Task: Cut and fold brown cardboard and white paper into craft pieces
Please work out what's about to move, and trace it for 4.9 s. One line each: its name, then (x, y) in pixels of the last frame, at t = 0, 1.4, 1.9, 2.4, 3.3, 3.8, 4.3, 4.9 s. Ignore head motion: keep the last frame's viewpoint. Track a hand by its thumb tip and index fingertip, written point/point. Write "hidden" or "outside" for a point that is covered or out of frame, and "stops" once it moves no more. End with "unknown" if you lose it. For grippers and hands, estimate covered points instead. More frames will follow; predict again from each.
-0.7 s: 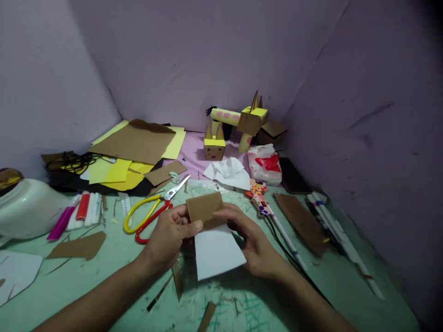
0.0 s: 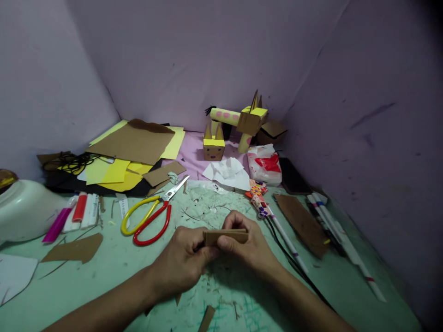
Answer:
brown and white folded cardboard strip: (225, 238) (219, 230) (225, 229) (211, 214) (219, 221) (220, 246) (221, 237) (222, 234)
left hand: (217, 247)/(215, 259) (210, 239)/(197, 252) (210, 242)/(201, 256) (205, 217)/(194, 228) (215, 228)/(208, 222) (209, 247)/(215, 252) (214, 245)/(209, 251) (210, 224)/(203, 242)
right hand: (216, 241)/(229, 237) (223, 231)/(224, 231) (212, 235)/(219, 241) (219, 238)/(205, 222) (218, 231)/(222, 237) (221, 246)/(213, 244) (217, 245)/(218, 244) (211, 237)/(221, 238)

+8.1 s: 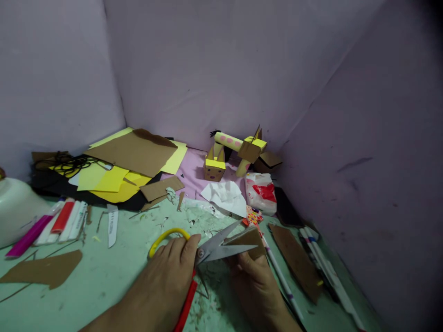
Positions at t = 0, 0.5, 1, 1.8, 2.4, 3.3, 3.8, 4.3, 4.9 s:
brown and white folded cardboard strip: (248, 244) (248, 249) (250, 251) (240, 245) (236, 262) (222, 251) (215, 266) (226, 259) (244, 242)
scissors with red and yellow handles: (195, 258) (196, 262) (197, 261) (175, 238) (178, 251) (178, 248) (179, 259) (183, 254) (194, 262)
left hand: (178, 272)/(199, 239) (173, 269)/(198, 240) (172, 270)/(198, 245) (192, 234)/(192, 231) (202, 239)/(199, 240) (204, 252)/(190, 230) (195, 268)/(194, 248) (206, 274)/(199, 249) (176, 268)/(197, 244)
right hand: (243, 249)/(240, 229) (238, 250)/(229, 235) (240, 247)/(233, 234) (238, 246)/(235, 236) (225, 266)/(219, 255) (224, 263)/(215, 241) (213, 276)/(222, 278) (224, 262)/(215, 254) (245, 247)/(239, 233)

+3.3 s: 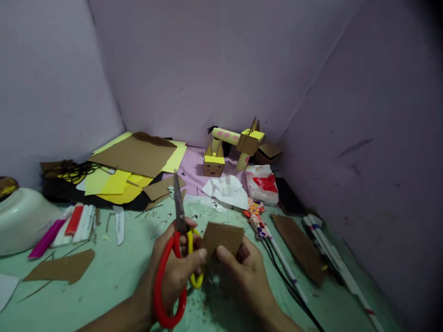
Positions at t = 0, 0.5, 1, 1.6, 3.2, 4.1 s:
brown and white folded cardboard strip: (221, 242) (216, 257) (225, 249) (242, 232) (247, 228) (199, 251)
scissors with red and yellow handles: (180, 242) (180, 251) (183, 247) (197, 254) (165, 222) (153, 217)
left hand: (204, 244)/(191, 225) (197, 259)/(195, 241) (207, 264)/(200, 242) (180, 261)/(200, 238) (159, 220)/(165, 219) (201, 265)/(204, 236)
right hand: (223, 252)/(215, 233) (214, 266)/(224, 267) (224, 252)/(216, 246) (243, 236)/(238, 224) (245, 224)/(246, 215) (229, 319)/(219, 215)

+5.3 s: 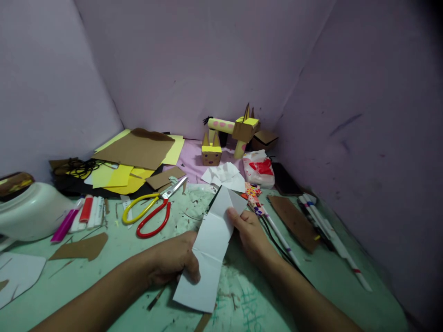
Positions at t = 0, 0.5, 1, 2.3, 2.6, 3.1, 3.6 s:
brown and white folded cardboard strip: (210, 246) (213, 243) (214, 229) (204, 246) (201, 225) (244, 204) (256, 203)
scissors with red and yellow handles: (157, 203) (157, 203) (157, 203) (173, 203) (173, 203) (183, 222) (195, 224)
left hand: (196, 283)/(215, 260) (211, 264)/(216, 252) (184, 211)/(186, 215) (196, 215)/(186, 199) (195, 219)/(185, 197) (192, 219)/(200, 201) (182, 230)/(199, 201)
right hand: (227, 208)/(223, 223) (229, 203)/(227, 217) (234, 199)/(225, 198) (213, 269)/(198, 257) (229, 226)/(219, 204) (234, 206)/(242, 186) (239, 208)/(237, 192)

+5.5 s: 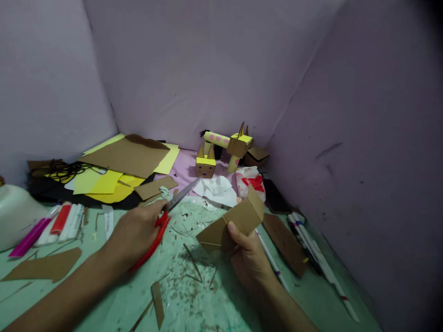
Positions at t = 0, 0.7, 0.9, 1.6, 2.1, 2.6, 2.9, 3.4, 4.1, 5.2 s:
brown and white folded cardboard strip: (232, 224) (209, 246) (207, 236) (198, 240) (203, 237) (203, 247) (222, 236) (193, 272) (203, 261) (209, 252)
right hand: (230, 222)/(239, 201) (230, 219)/(211, 221) (214, 241)/(200, 239) (217, 273)/(198, 237) (221, 239)/(216, 216) (214, 242)/(216, 221) (230, 238)/(227, 239) (203, 304)/(189, 290) (206, 269)/(207, 274) (216, 254)/(217, 257)

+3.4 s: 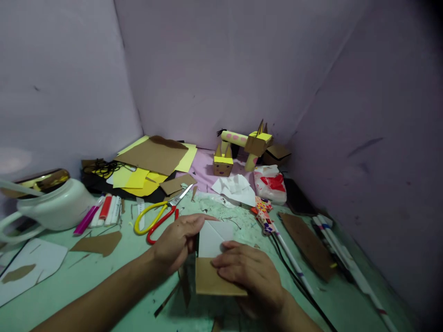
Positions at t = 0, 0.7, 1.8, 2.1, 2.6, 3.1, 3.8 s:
brown and white folded cardboard strip: (216, 258) (225, 250) (230, 243) (231, 246) (210, 231) (226, 231) (229, 232)
left hand: (214, 219)/(214, 225) (222, 271)/(233, 241) (218, 255)/(206, 272) (218, 256)/(204, 272) (199, 233)/(212, 208) (212, 244)/(221, 222) unknown
right hand: (226, 288)/(214, 272) (227, 258)/(229, 263) (236, 246)/(237, 249) (233, 247)/(232, 249) (211, 275)/(223, 216) (243, 210)/(235, 217) (254, 206)/(251, 209)

